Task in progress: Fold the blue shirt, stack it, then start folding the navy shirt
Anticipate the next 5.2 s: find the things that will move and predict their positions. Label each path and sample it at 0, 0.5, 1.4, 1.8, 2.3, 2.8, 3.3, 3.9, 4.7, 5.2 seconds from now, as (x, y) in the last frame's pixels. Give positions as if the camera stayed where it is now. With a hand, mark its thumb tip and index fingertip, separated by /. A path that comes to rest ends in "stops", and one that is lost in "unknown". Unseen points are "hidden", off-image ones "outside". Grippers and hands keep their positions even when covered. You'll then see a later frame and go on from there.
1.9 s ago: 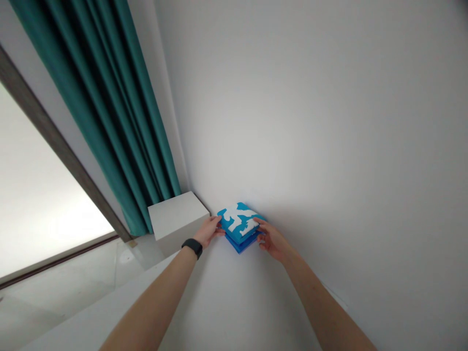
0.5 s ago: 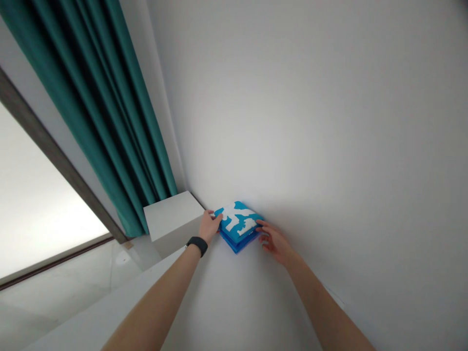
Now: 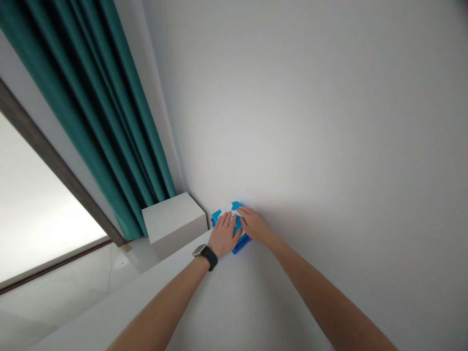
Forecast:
left hand: (242, 229)/(238, 215) (237, 229)/(227, 215) (232, 231)/(222, 215) (223, 228)/(220, 214) (223, 238)/(221, 222) (225, 241)/(222, 222) (232, 254)/(240, 236) (229, 263)/(235, 242) (208, 288)/(211, 273) (150, 338)/(156, 326)
right hand: (243, 218)/(236, 211) (239, 221)/(234, 214) (230, 214)/(230, 205) (225, 226)/(224, 213) (229, 228)/(226, 216) (251, 229)/(249, 217) (260, 234)/(258, 219) (262, 245)/(260, 231) (242, 269)/(236, 255) (184, 308)/(170, 297)

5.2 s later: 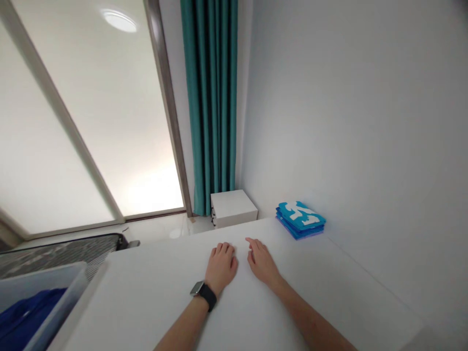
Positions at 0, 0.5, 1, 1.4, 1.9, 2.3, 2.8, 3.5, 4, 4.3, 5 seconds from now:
navy polo shirt with striped collar: (28, 320) (28, 320) (28, 320) (28, 320) (28, 320) (28, 320) (28, 320) outside outside outside outside
left hand: (232, 258)/(235, 255) (173, 283)/(179, 275) (139, 301)/(148, 290) (138, 302)/(147, 292) (140, 305)/(148, 293) (117, 317)/(127, 300) outside outside outside outside outside/(25, 326)
right hand: (253, 253)/(245, 242) (195, 264)/(185, 259) (172, 271)/(167, 271) (175, 266)/(170, 267) (176, 267)/(171, 269) (168, 273)/(163, 274) outside outside outside outside outside

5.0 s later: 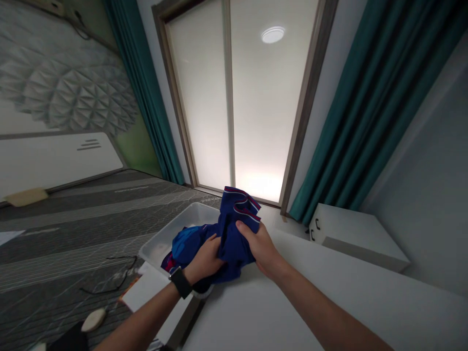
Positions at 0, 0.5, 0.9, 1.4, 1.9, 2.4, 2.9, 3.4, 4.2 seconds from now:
navy polo shirt with striped collar: (230, 242) (236, 254) (251, 270) (267, 282) (291, 279) (302, 286) (331, 295) (344, 299) (334, 292)
left hand: (228, 256)/(233, 239) (239, 248)/(247, 240) (278, 286)/(285, 249) (270, 291)/(272, 292) (334, 304)/(339, 293) (287, 269)/(283, 255) (330, 277)/(334, 277) (362, 287)/(364, 268) (306, 266)/(316, 258)
right hand: (238, 221)/(238, 214) (247, 260)/(244, 245) (299, 272)/(294, 267) (340, 322)/(338, 318) (380, 313)/(378, 304) (385, 313)/(385, 308) (388, 313)/(385, 303) (393, 311)/(391, 297) (419, 322)/(397, 300)

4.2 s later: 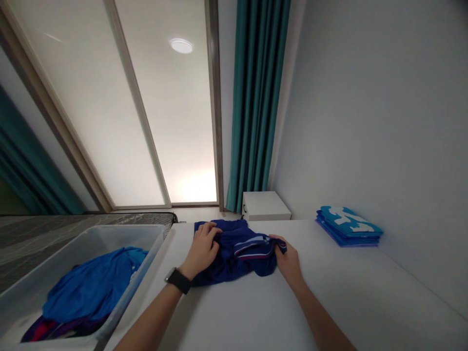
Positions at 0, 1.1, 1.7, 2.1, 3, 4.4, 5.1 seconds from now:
navy polo shirt with striped collar: (233, 252) (233, 250) (242, 207) (235, 236) (237, 264) (236, 277) (234, 279)
left hand: (215, 242)/(223, 233) (225, 239)/(228, 242) (211, 198)/(215, 198) (211, 232)/(212, 237) (200, 284)/(202, 291) (234, 308)/(234, 277) (234, 311)/(231, 278)
right hand: (275, 243)/(269, 237) (264, 237)/(258, 240) (258, 208)/(253, 194) (260, 240)/(250, 231) (275, 291)/(255, 280) (274, 286)/(256, 275) (236, 259)/(233, 245)

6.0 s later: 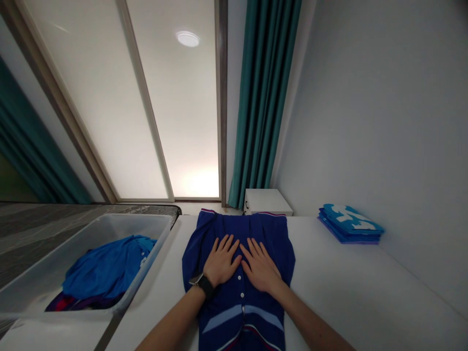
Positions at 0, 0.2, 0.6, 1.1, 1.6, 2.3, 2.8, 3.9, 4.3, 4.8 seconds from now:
navy polo shirt with striped collar: (240, 273) (241, 275) (241, 280) (243, 275) (258, 279) (249, 274) (258, 274) (250, 275) stops
left hand: (240, 258)/(240, 242) (240, 265)/(239, 247) (240, 272)/(238, 251) (228, 244)/(226, 229) (235, 246)/(230, 232) (209, 248)/(202, 233) (215, 249)/(211, 251) (195, 228)/(197, 225) (202, 235)/(206, 231) (206, 235)/(210, 234)
right hand: (243, 262)/(240, 245) (243, 268)/(242, 250) (245, 275)/(244, 257) (252, 247)/(251, 235) (274, 249)/(273, 238) (231, 240)/(232, 228) (244, 248)/(244, 234) (253, 243)/(247, 235) stops

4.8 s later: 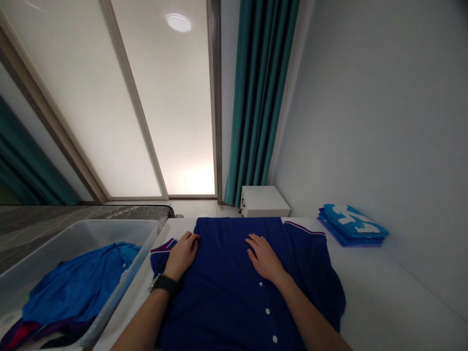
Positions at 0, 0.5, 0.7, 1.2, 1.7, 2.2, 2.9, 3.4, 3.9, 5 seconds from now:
navy polo shirt with striped collar: (245, 285) (241, 284) (240, 282) (242, 280) (245, 280) (241, 255) (240, 266) (239, 266) (241, 281) (241, 277)
left hand: (197, 240)/(201, 238) (198, 240)/(201, 239) (198, 240)/(202, 239) (193, 239)/(197, 239) (192, 236)/(190, 235) (192, 221)/(191, 226) (181, 243)/(185, 237) (186, 254)/(190, 245) (181, 253)/(179, 238) (182, 220)/(186, 218)
right hand: (251, 249)/(245, 240) (258, 245)/(249, 234) (257, 244)/(248, 235) (302, 243)/(295, 230) (292, 235)/(296, 239) (297, 219)/(295, 212) (293, 243)/(284, 237) (294, 253)/(283, 246) (298, 249)/(300, 240) (295, 223)/(288, 217)

